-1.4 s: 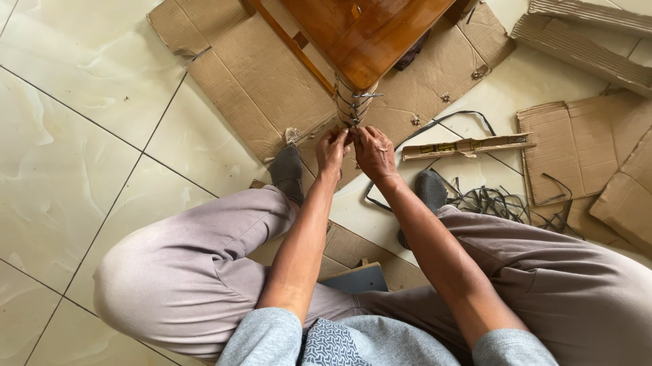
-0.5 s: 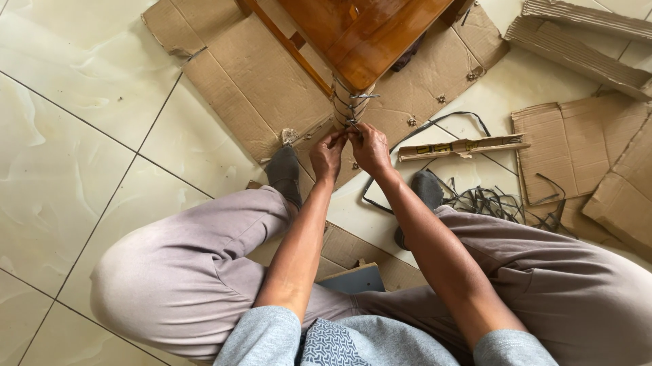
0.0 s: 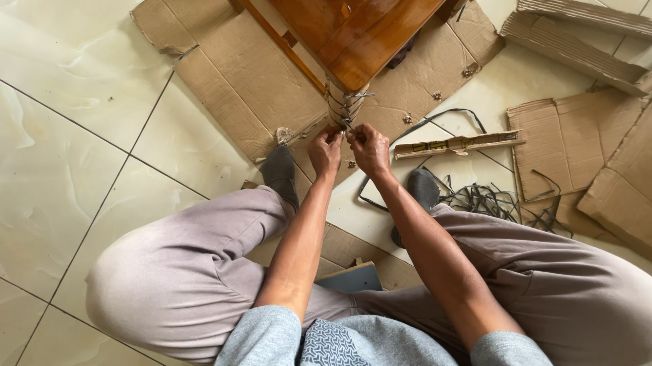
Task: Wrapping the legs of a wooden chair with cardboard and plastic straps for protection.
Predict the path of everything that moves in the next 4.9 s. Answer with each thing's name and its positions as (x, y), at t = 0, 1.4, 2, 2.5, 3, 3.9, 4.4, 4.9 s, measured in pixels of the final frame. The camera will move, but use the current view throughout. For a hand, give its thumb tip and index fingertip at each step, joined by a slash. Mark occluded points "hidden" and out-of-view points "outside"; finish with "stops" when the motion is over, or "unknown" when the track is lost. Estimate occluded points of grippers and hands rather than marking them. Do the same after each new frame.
short black plastic strap: hidden hidden hidden hidden hidden hidden (440, 176) (438, 159)
left hand: (338, 136)/(336, 133) (346, 130)/(338, 129) (346, 130)/(346, 134) (346, 128)/(346, 132) (343, 127)/(348, 130) (387, 158)/(384, 159) (396, 166)/(394, 165) (397, 161)/(396, 160)
right hand: (348, 135)/(351, 136) (346, 142)/(345, 140) (345, 143)/(346, 144) (344, 148)/(344, 149) (351, 162)/(352, 162) (447, 171)/(451, 169) (446, 177)/(449, 173) (441, 159)/(442, 158)

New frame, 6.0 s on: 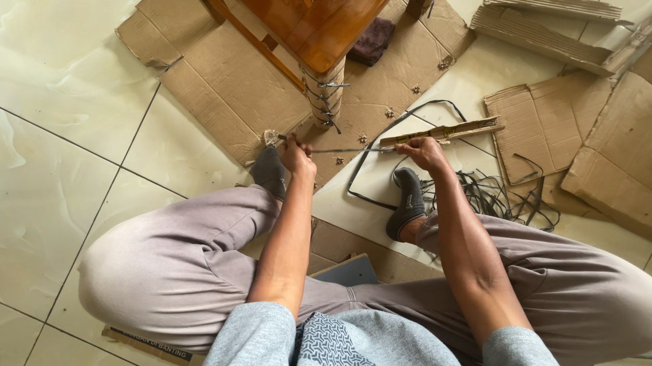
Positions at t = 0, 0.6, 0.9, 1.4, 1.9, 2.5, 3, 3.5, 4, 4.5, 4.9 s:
short black plastic strap: (346, 150) (325, 153) (348, 119) (323, 117) (331, 119) (340, 121) (333, 149) (332, 150) (329, 148) stops
left hand: (292, 135)/(293, 134) (300, 129)/(304, 134) (291, 119)/(295, 116) (303, 111)/(313, 111) (308, 115)/(309, 104) (310, 135)/(308, 138) (320, 150)/(320, 150) (327, 159)/(325, 158) (332, 155)/(331, 155) (330, 157)/(330, 156) (329, 163)/(331, 155)
right hand: (394, 149)/(399, 153) (334, 155)/(339, 160) (371, 128)/(372, 132) (349, 104)/(348, 104) (335, 103)/(334, 108) (351, 128)/(351, 129) (334, 161)/(334, 158) (340, 159)/(341, 156) (331, 169)/(329, 168) (327, 153)/(329, 150) (329, 151)/(330, 148)

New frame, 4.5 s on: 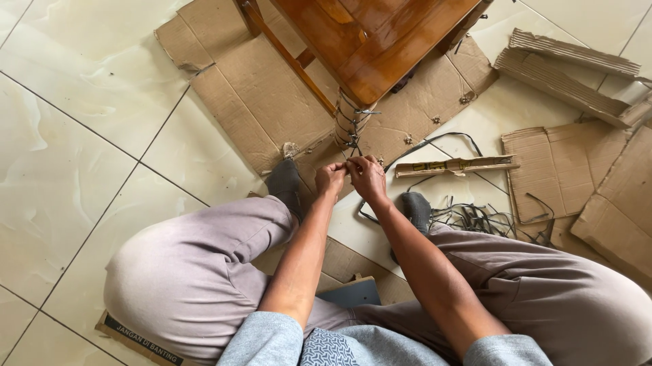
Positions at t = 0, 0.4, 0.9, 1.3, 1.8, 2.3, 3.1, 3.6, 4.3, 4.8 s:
left hand: (348, 168)/(348, 166) (347, 174)/(349, 166) (340, 162)/(340, 164) (333, 152)/(341, 152) (342, 161)/(344, 157) (335, 157)/(333, 155) (321, 142)/(322, 142) (335, 162)/(342, 155) (335, 146)/(339, 151) (341, 148)/(341, 149)
right hand: (348, 163)/(349, 161) (350, 162)/(350, 159) (348, 163)/(345, 162) (347, 160)/(346, 162) (347, 161)/(345, 160) (355, 155)/(355, 153) (365, 151)/(365, 149) (350, 152)/(349, 144) (346, 153)/(345, 149) (346, 151)/(348, 149)

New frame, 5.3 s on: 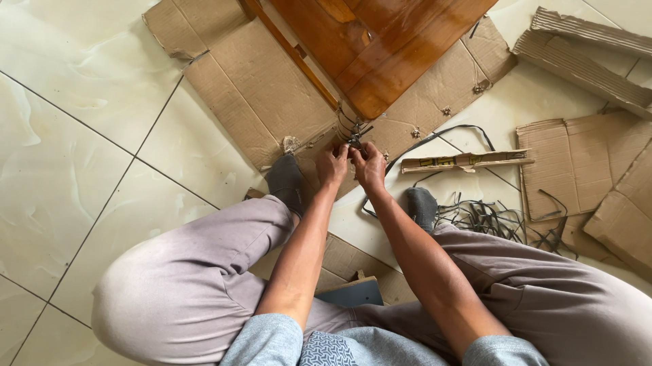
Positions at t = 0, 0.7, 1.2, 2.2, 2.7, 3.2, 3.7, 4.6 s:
varnished wooden chair: (375, 37) (375, 37) (375, 37) (375, 37) (375, 37) (375, 37) (375, 37) outside
short black plastic strap: (354, 141) (352, 143) (354, 144) (352, 143) (355, 144) (355, 144) (354, 147) outside
left hand: (346, 146)/(345, 148) (342, 148)/(342, 148) (345, 155)/(346, 153) (340, 146)/(339, 142) (348, 141)/(341, 138) (348, 143)/(344, 139) (351, 146)/(347, 145) outside
right hand: (351, 149)/(353, 148) (350, 154)/(348, 151) (351, 156)/(347, 151) (362, 154)/(363, 152) (360, 155)/(364, 155) (357, 158)/(358, 161) (361, 160)/(364, 160) (419, 63)/(465, 23)

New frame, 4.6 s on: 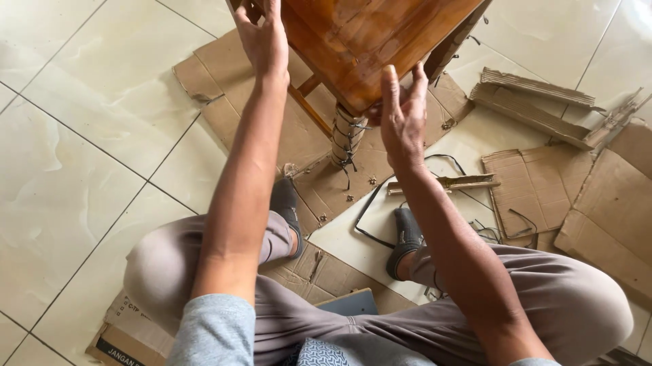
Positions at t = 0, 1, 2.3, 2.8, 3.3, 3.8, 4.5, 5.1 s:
varnished wooden chair: (367, 36) (364, 12) (345, 22) (343, 26) (332, 38) (345, 36) (352, 20) (352, 20)
folded cardboard strip with yellow label: (443, 184) (443, 184) (443, 184) (443, 184) (443, 184) (443, 184) (443, 184) (507, 188)
left hand: outside/(254, 1) outside (355, 62)/(356, 79) (336, 58)/(334, 65) (294, 54)/(295, 71) (333, 72)/(335, 76) (388, 126)/(380, 126) (420, 193)/(421, 190)
right hand: (391, 77)/(419, 62) (444, 57)/(444, 38) (513, 27)/(501, 30) (502, 48)/(492, 59) (472, 81)/(475, 83) (510, 57)/(504, 53) (479, 154)/(482, 166) (473, 193)/(475, 186)

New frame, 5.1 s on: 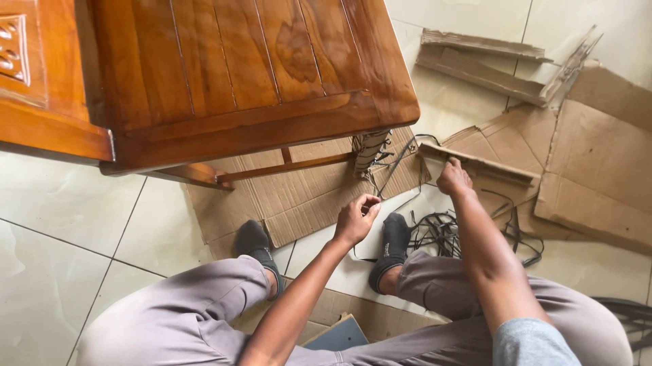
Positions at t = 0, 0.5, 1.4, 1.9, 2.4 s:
folded cardboard strip with yellow label: (477, 165) (481, 156) (322, 273) (283, 237) (228, 218)
left hand: (378, 208)/(380, 204) (373, 204)/(376, 198) (330, 206)/(344, 189) (294, 201)/(297, 191) (262, 180)/(258, 169)
right hand: (445, 178)/(446, 168) (444, 177)/(445, 170) (343, 213)/(344, 210) (325, 196)/(320, 179) (344, 178)/(336, 166)

